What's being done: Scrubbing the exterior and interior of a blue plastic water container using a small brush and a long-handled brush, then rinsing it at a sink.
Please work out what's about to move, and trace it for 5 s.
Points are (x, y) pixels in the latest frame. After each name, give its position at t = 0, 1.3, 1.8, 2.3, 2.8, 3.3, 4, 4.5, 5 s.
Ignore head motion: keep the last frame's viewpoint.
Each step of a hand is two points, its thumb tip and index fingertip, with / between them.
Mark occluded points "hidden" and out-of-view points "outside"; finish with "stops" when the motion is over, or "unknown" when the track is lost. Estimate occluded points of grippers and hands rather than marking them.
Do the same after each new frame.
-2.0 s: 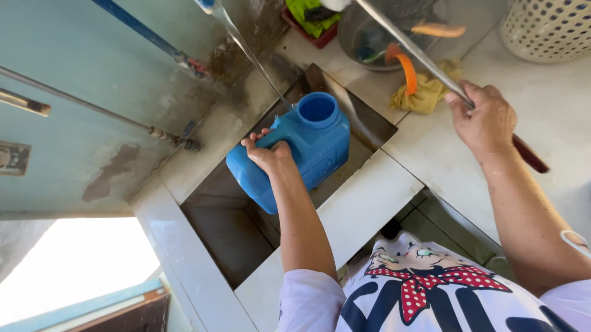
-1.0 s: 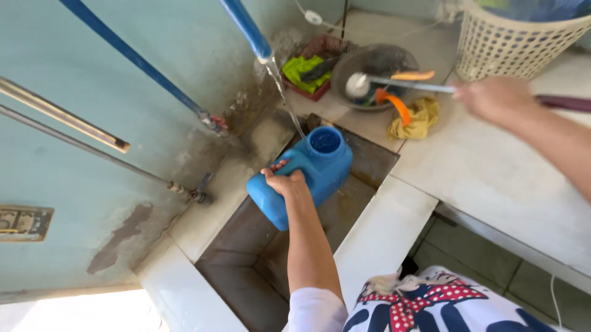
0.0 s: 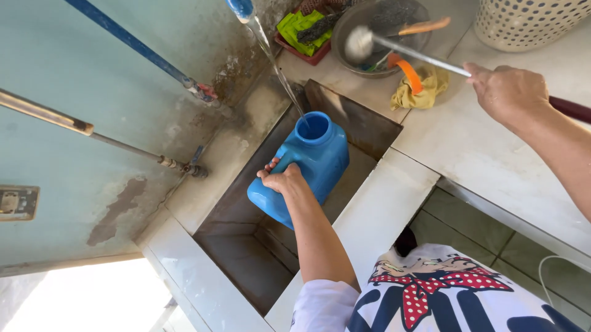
blue plastic water container: (303, 168) (250, 276) outside (269, 306) (259, 282) (256, 314) (264, 317) (250, 311) (262, 312)
long-handled brush with maroon grip: (469, 75) (413, 283) outside outside outside outside outside outside outside
left hand: (258, 171)/(267, 171) (201, 274)/(234, 249) (178, 323)/(218, 307) (234, 274)/(257, 270) (267, 290)/(234, 261) (243, 311)/(222, 281) (248, 312)/(225, 284) (234, 307)/(215, 280) (243, 312)/(222, 278)
right hand: (471, 82)/(469, 66) (387, 291)/(376, 291) outside outside outside outside outside outside outside

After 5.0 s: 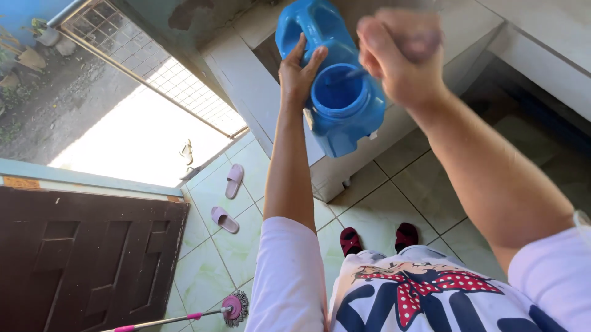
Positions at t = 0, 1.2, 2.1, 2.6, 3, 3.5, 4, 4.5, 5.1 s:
long-handled brush with maroon grip: (365, 70) (406, 64) (377, 73) (369, 94) (364, 96) (384, 74) (370, 61) (371, 44) (363, 88)
left hand: (325, 49)/(303, 34) (337, 49)/(312, 32) (343, 55)/(317, 34) (340, 56)/(320, 32) (335, 48)/(317, 25) (327, 51)/(310, 28) (324, 52)/(308, 31) (329, 53)/(310, 32) (324, 53)/(308, 35)
right hand: (374, 20)/(377, 62) (496, 3)/(477, 19) (375, 31)/(376, 51) (380, 55)/(380, 82) (369, 113)/(374, 118) (429, 88)/(401, 95) (370, 49)/(361, 58) outside/(381, 12) (358, 93)/(360, 106)

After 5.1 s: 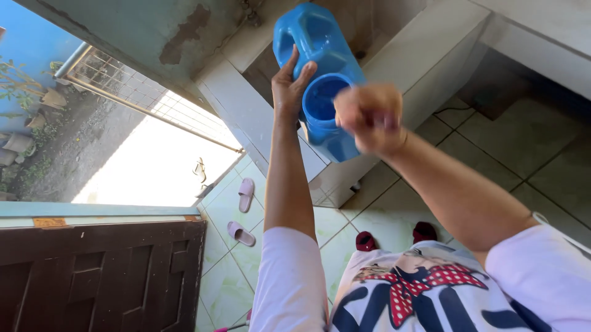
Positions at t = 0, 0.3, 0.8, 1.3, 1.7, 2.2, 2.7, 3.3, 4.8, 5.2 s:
blue plastic water container: (321, 78) (321, 76) (324, 78) (314, 71) (320, 76) (320, 74) (330, 74) (321, 86) (311, 53) (314, 50)
long-handled brush with maroon grip: (346, 105) (350, 82) (381, 80) (351, 90) (387, 83) (355, 104) (376, 70) (385, 115) (480, 47) (474, 128)
left hand: (311, 65)/(294, 49) (311, 59)/(295, 43) (308, 59)/(291, 45) (303, 56)/(288, 42) (303, 54)/(288, 42) (309, 48)/(283, 41) (319, 36)/(290, 32) (302, 39)/(300, 45) (310, 41)/(304, 72) (307, 47)/(304, 76)
right hand: (340, 112)/(347, 121) (358, 55)/(358, 73) (399, 51)/(382, 32) (389, 98)/(399, 80) (413, 102)/(453, 96) (392, 122)/(395, 113) (400, 88)/(427, 81) (556, 140)/(502, 149) outside (573, 198)/outside

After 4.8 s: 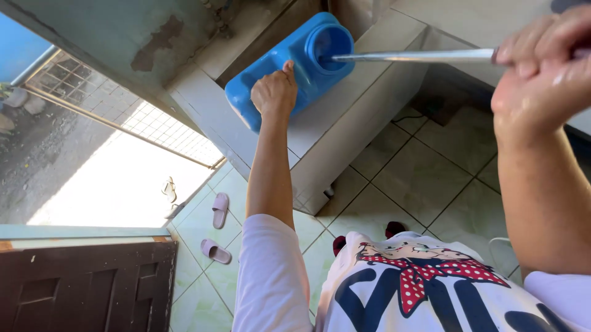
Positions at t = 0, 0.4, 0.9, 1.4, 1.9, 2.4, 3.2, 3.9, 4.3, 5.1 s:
blue plastic water container: (291, 72) (293, 69) (287, 63) (336, 103) (304, 100) (301, 96) (305, 95) (310, 96) (320, 107) (311, 95)
long-handled brush with maroon grip: (425, 56) (412, 101) (414, 25) (436, 68) (416, 82) (411, 98) (396, 128) (395, 119) (420, 129) (398, 112)
left hand: (289, 61)/(285, 89) (287, 67)/(285, 93) (288, 71)/(285, 93) (357, 92)/(322, 113) (310, 100)/(287, 123) (307, 100)/(286, 121) (308, 94)/(285, 118) (313, 94)/(289, 116) (322, 102)/(294, 121) (320, 108)/(292, 125)
right hand: (582, 55)/(526, 97) (488, 148)/(515, 176) outside/(514, 23) outside/(518, 32) (543, 23)/(495, 71) (515, 83)/(478, 94) (497, 205)/(439, 181) (485, 125)/(470, 144) (541, 115)/(513, 136) (502, 93)/(476, 117)

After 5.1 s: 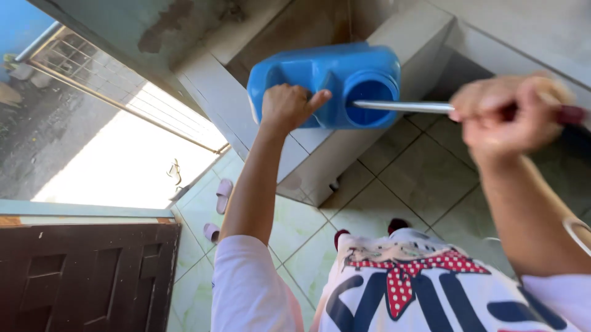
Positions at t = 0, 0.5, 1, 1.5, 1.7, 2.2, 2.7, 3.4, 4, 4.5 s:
blue plastic water container: (323, 87) (329, 90) (327, 87) (332, 71) (323, 69) (330, 65) (329, 71) (324, 69) stops
long-handled brush with maroon grip: (420, 107) (415, 109) (426, 122) (430, 115) (433, 123) (385, 146) (380, 144) (376, 146) (386, 144) (387, 143)
left hand: (333, 100)/(303, 118) (335, 103)/(307, 123) (337, 98)/(310, 118) (335, 111)/(312, 118) (333, 112)/(311, 114) (338, 112)/(317, 113) (337, 112)/(315, 118) (335, 114)/(312, 118) (342, 117)/(316, 124) (344, 116)/(316, 121)
right hand: (538, 90)/(504, 115) (483, 103)/(462, 125) (526, 139)/(506, 150) (545, 105)/(512, 130) (518, 129)/(552, 116) (441, 212)/(444, 196) (408, 185)/(408, 156) (389, 189)/(392, 162) (409, 211)/(404, 179) (401, 205)/(397, 170)

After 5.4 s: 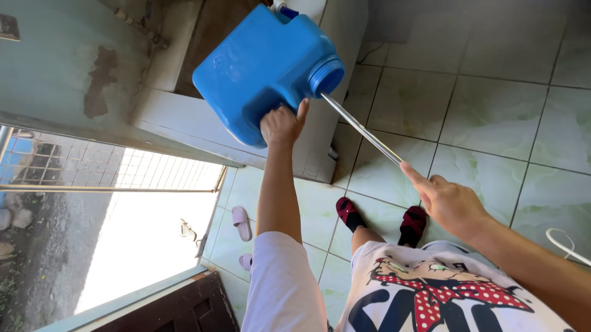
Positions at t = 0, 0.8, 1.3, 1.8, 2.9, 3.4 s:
blue plastic water container: (266, 72) (271, 58) (264, 62) (244, 59) (245, 50) (256, 46)
long-handled brush with maroon grip: (360, 129) (330, 118) (353, 120) (354, 105) (359, 103) (342, 111)
left hand: (305, 97)/(285, 118) (293, 97)/(277, 104) (293, 91)/(277, 111) (283, 83)/(269, 107) (290, 79)/(270, 100) (294, 75)/(275, 95)
right hand: (419, 188)/(402, 159) (372, 153)/(354, 130) (416, 169)/(397, 145) (429, 167)/(413, 143) (423, 173)/(405, 147) (402, 176)/(384, 150)

